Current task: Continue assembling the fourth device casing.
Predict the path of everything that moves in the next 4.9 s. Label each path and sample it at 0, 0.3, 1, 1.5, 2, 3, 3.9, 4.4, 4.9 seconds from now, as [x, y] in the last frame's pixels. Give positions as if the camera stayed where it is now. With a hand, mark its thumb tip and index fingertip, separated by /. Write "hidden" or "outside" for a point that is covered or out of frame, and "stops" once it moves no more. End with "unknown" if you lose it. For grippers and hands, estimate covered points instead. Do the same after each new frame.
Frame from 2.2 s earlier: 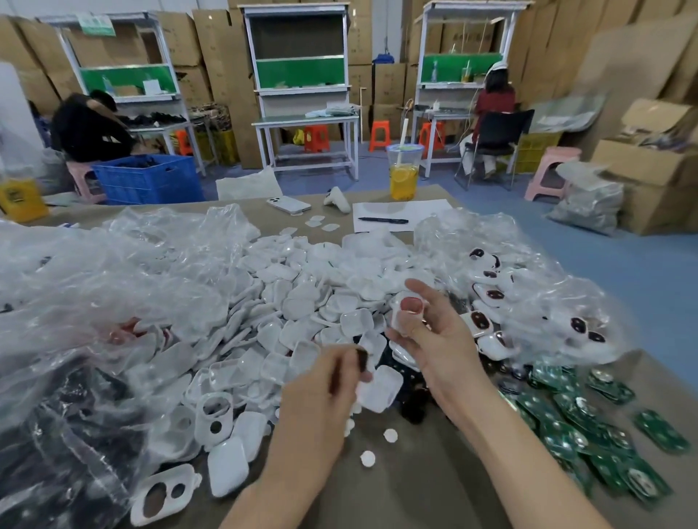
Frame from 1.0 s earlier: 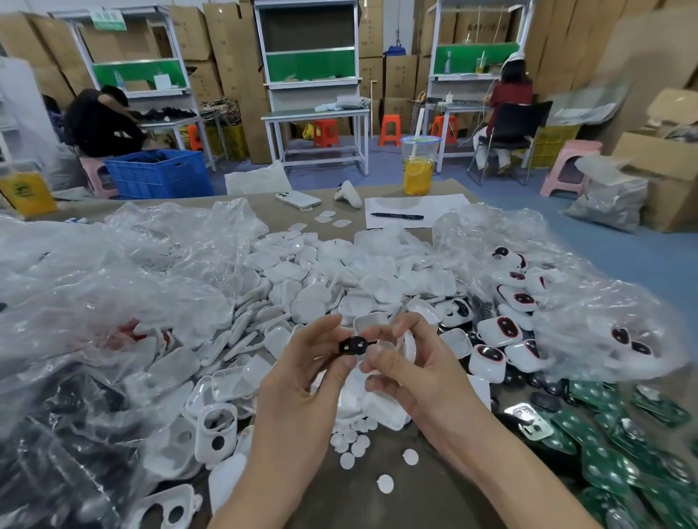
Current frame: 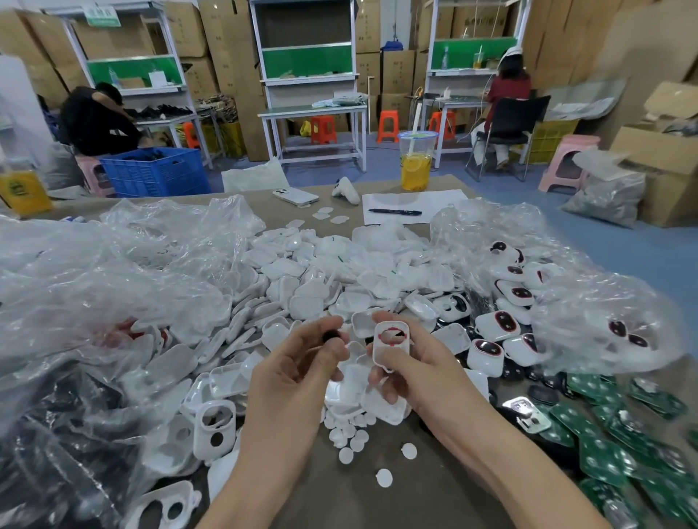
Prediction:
white casing front shell: [392, 342] [371, 340] [348, 353] [361, 359] [403, 332] [395, 329] [371, 340] [362, 345] [372, 376]
black oval insert: [332, 336] [350, 345] [346, 344] [361, 348] [404, 320] [404, 326] [378, 336] [374, 341] [382, 371]
small white round button: hidden hidden hidden hidden hidden [359, 344] [359, 342] [349, 346] [358, 375]
left hand: [339, 341]/[343, 319] [347, 350]/[353, 336] [348, 343]/[342, 324] [349, 348]/[364, 339] [360, 455]/[350, 460] [354, 344]/[362, 337] [361, 346]/[359, 352] [354, 341]/[351, 315] [357, 376]/[363, 366]
right hand: [373, 347]/[365, 321] [360, 351]/[364, 322] [352, 354]/[344, 335] [357, 353]/[357, 347] [400, 322]/[409, 317] [401, 323]/[399, 310] [373, 338]/[378, 331] [369, 340]/[375, 333] [376, 371]/[384, 368]

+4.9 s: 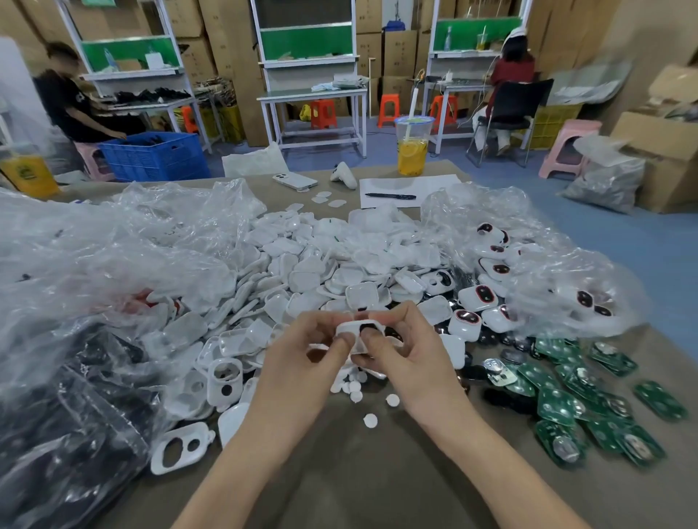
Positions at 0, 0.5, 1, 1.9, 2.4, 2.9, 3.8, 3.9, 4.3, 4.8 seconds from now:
white casing front shell: [360, 335] [383, 443] stops
black oval insert: [369, 330] [393, 443] stops
small white round button: [348, 334] [373, 442] stops
left hand: [347, 335]/[352, 326] [366, 423]/[372, 424] [356, 398]/[360, 404] [337, 373]/[332, 353] [332, 376]/[328, 360] [332, 376]/[327, 360] [379, 396]/[382, 380] [375, 393]/[378, 377] [376, 394]/[381, 365] [374, 394]/[382, 366]
right hand: [364, 331]/[370, 326] [388, 419]/[399, 427] [389, 398]/[399, 399] [428, 362]/[425, 347] [448, 361]/[436, 334] [480, 376]/[472, 337] [397, 397]/[399, 362] [399, 400]/[395, 369] [407, 399]/[393, 367] [401, 395]/[389, 384]

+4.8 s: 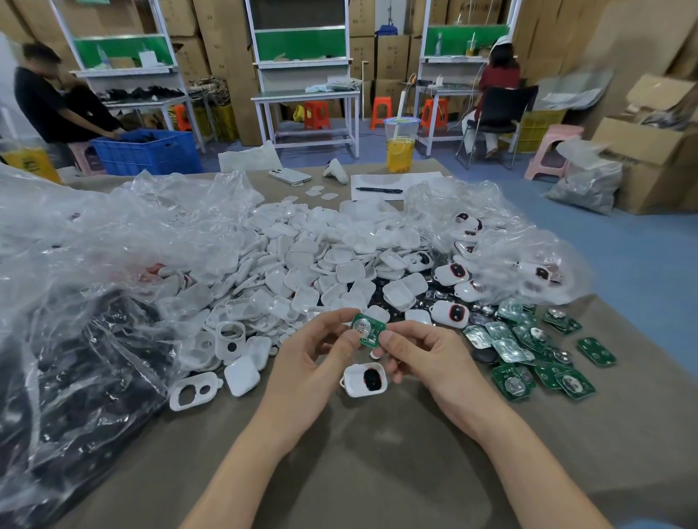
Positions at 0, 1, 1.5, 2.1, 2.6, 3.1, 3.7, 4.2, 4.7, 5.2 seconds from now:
green circuit board: [368, 329] [362, 334] [364, 331] [365, 335] [369, 342] [339, 339] [332, 363] stops
left hand: [357, 335]/[364, 314] [350, 337]/[359, 322] [358, 344]/[363, 314] [359, 344]/[364, 326] [358, 348]/[362, 338] [335, 356]/[333, 337] [315, 356]/[325, 349] [304, 333]/[306, 322] [339, 289]/[340, 291] [342, 329]/[345, 320]
right hand: [379, 336]/[370, 332] [378, 342]/[373, 330] [378, 346]/[374, 329] [376, 344]/[375, 323] [377, 350]/[375, 341] [404, 322]/[397, 308] [467, 324]/[470, 293] [454, 335]/[459, 313] [440, 327]/[432, 299] [361, 326]/[357, 326]

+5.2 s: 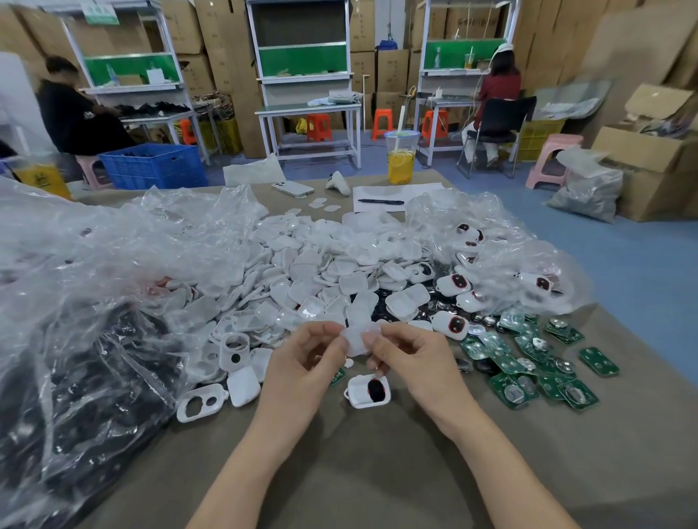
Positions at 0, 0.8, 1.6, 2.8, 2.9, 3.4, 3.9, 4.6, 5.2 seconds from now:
thin translucent white sheet: [361, 337] [359, 342] [360, 342] [367, 343] [363, 347] [357, 347] [357, 351] [370, 387] [372, 390]
left hand: [345, 341]/[347, 331] [343, 344]/[350, 326] [347, 345]/[347, 339] [350, 347]/[349, 333] [350, 350]/[349, 331] [342, 347]/[346, 327] [341, 350]/[350, 335] [353, 371]/[363, 366] [358, 375]/[369, 376]
right hand: [363, 338]/[359, 337] [373, 339]/[372, 329] [374, 334]/[369, 328] [371, 342]/[371, 317] [367, 346]/[365, 321] [368, 342]/[364, 320] [376, 342]/[368, 322] [384, 407]/[371, 349] [381, 404]/[370, 354]

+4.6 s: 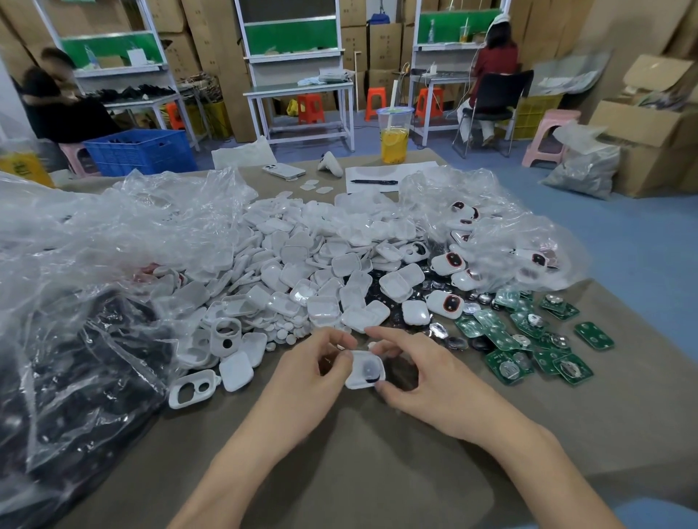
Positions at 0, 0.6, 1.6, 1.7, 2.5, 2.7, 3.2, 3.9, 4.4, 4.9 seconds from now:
green circuit board: hidden hidden hidden hidden hidden hidden [329, 356] [338, 328] [364, 305] [365, 314]
left hand: [347, 352]/[357, 346] [352, 356]/[363, 356] [337, 392]/[357, 389] [335, 389]/[351, 389] [336, 369]/[348, 373] [335, 370]/[348, 373] [330, 366]/[322, 354] [323, 321]/[335, 317] [353, 313]/[361, 314] [360, 323]/[364, 328]
right hand: [379, 387]/[365, 329] [376, 384]/[363, 335] [369, 391]/[375, 382] [369, 391]/[375, 382] [372, 381]/[377, 375] [372, 382]/[376, 375] [372, 380]/[374, 374] [388, 321]/[381, 310] [371, 317]/[371, 308] [366, 326]/[372, 320]

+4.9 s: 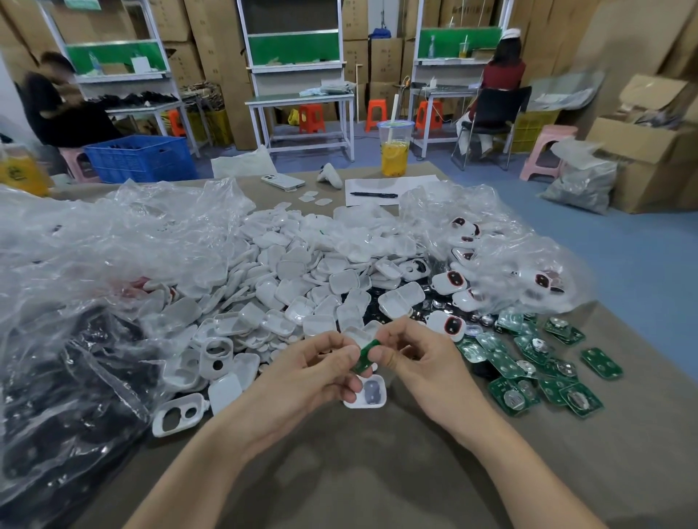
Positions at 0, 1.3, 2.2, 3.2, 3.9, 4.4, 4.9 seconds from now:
green circuit board: [368, 354] [370, 392] [374, 395] [369, 390] [374, 390] [369, 389] [366, 390]
left hand: [359, 350]/[364, 355] [365, 406]/[366, 396] [361, 400]/[367, 395] [357, 407]/[370, 400] [368, 412]/[376, 395] [354, 395]/[367, 373] [324, 350]/[316, 325]
right hand: [366, 351]/[372, 346] [375, 413]/[363, 355] [373, 413]/[371, 394] [374, 415]/[375, 403] [374, 409]/[367, 370] [373, 412]/[364, 363] [383, 325]/[369, 310]

